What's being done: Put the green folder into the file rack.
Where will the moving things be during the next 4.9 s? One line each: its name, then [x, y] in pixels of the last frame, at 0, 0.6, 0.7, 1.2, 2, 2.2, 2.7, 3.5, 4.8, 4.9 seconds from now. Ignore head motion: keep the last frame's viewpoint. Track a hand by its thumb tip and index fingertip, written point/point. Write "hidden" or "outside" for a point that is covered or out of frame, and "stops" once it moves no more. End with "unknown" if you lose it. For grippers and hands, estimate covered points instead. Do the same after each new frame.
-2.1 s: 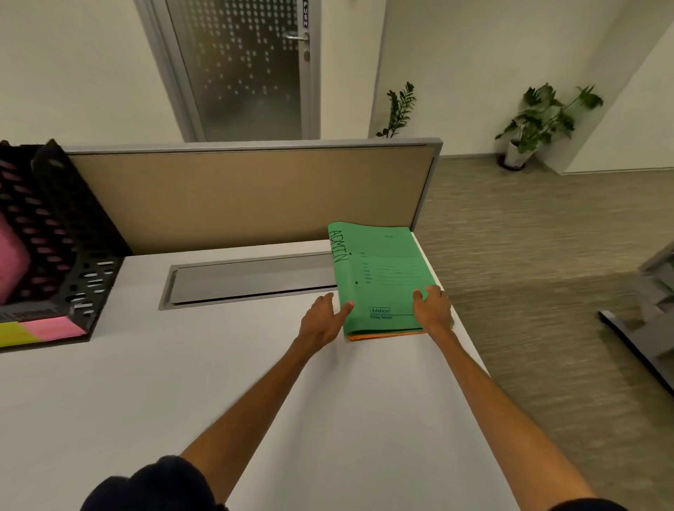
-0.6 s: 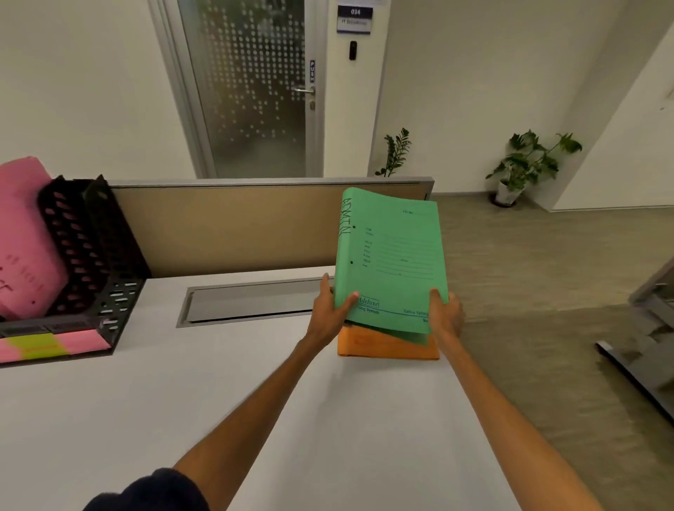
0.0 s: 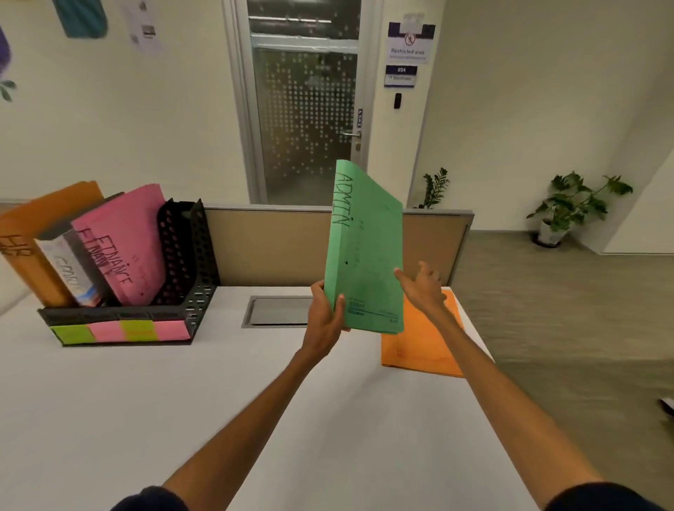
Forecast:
green ADMIN folder: [365, 251] [263, 247] [249, 250] [191, 242] [150, 225] [157, 234] [166, 236] [171, 231] [164, 235] [170, 248]
left hand: [342, 294]/[334, 286] [232, 315]/[226, 304] [218, 320]/[212, 309] [177, 313]/[186, 329] [132, 296]/[146, 306] [129, 295]/[147, 305] [138, 297]/[148, 300] [147, 296]/[144, 308] [156, 293]/[143, 294] [156, 294]/[144, 294]
right hand: [396, 270]/[421, 265] [230, 183]/[256, 150] [210, 188]/[235, 153] [134, 196]/[153, 164] [72, 179]/[84, 147] [81, 182]/[93, 151] [110, 187]/[119, 162] [103, 192]/[116, 163] [116, 218]/[119, 193] [127, 236]/[127, 215]

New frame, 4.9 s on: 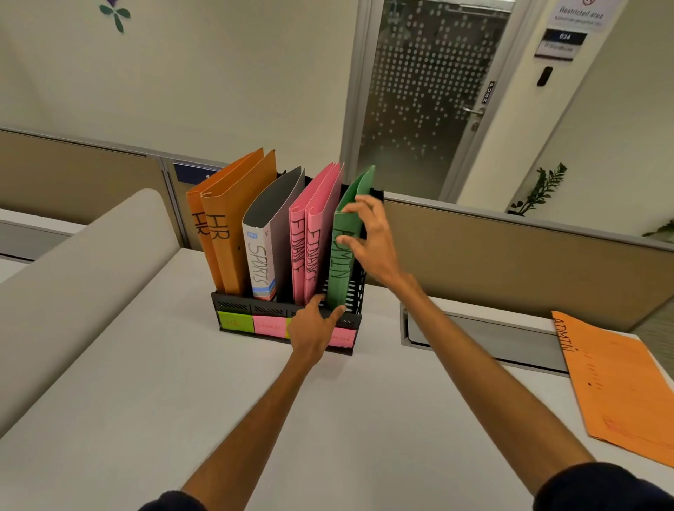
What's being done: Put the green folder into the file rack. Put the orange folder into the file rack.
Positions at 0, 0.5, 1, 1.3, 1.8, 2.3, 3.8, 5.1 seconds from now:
orange ADMIN folder: [618, 384] [618, 384] [618, 384] [618, 384] [618, 384] [618, 384] [653, 397] outside
left hand: [343, 302]/[319, 295] [348, 294]/[330, 295] [338, 294]/[326, 301] [337, 297]/[328, 293] [336, 320]/[320, 297] [385, 351]/[369, 326] [620, 425]/[579, 401] [663, 416]/[638, 400]
right hand: [340, 235]/[345, 209] [342, 244]/[350, 223] [341, 251]/[346, 216] [341, 246]/[350, 200] [349, 264]/[360, 215] [438, 314]/[446, 285] outside outside

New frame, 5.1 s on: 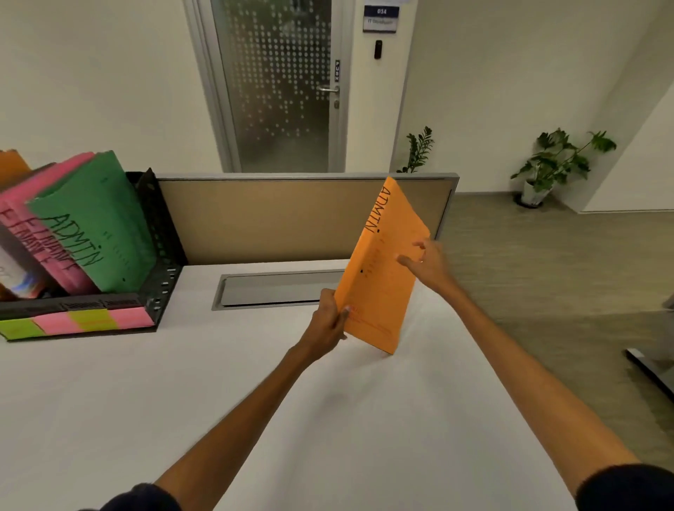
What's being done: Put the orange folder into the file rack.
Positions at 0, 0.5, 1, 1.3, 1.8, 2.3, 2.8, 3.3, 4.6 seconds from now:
orange ADMIN folder: [381, 267] [319, 248] [236, 242] [203, 239] [138, 216] [49, 204] [72, 207] [84, 200] [75, 221]
left hand: [352, 304]/[343, 298] [280, 314]/[269, 311] [195, 320]/[184, 327] [173, 310]/[188, 305] [134, 301]/[157, 306] [89, 293]/[103, 306] [92, 282]/[109, 293] [104, 280]/[106, 292] [102, 288]/[79, 285]
right hand: [395, 257]/[412, 246] [315, 183]/[352, 150] [191, 166]/[216, 148] [154, 172]/[174, 150] [71, 145]/[85, 116] outside outside [28, 147]/[33, 125] [57, 220]/[52, 182]

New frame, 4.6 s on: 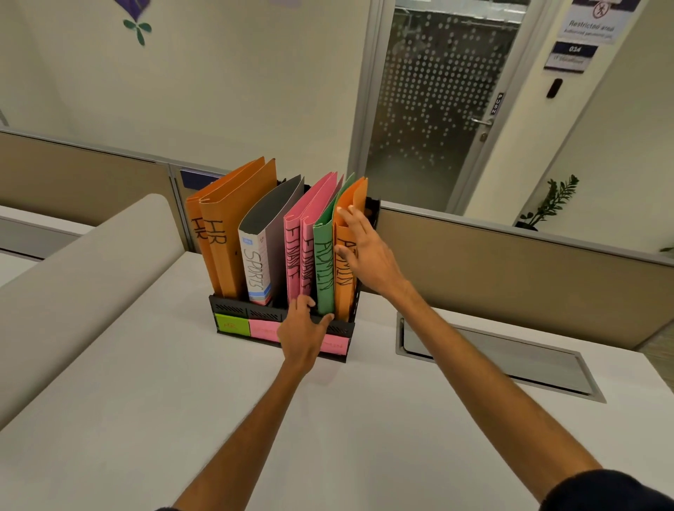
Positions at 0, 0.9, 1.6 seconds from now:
orange ADMIN folder: [348, 251] [356, 257] [352, 264]
left hand: [334, 315]/[314, 307] [329, 296]/[324, 274] [340, 307]/[327, 277]
right hand: [335, 247]/[339, 209] [356, 260]/[373, 224] [381, 280]/[388, 260]

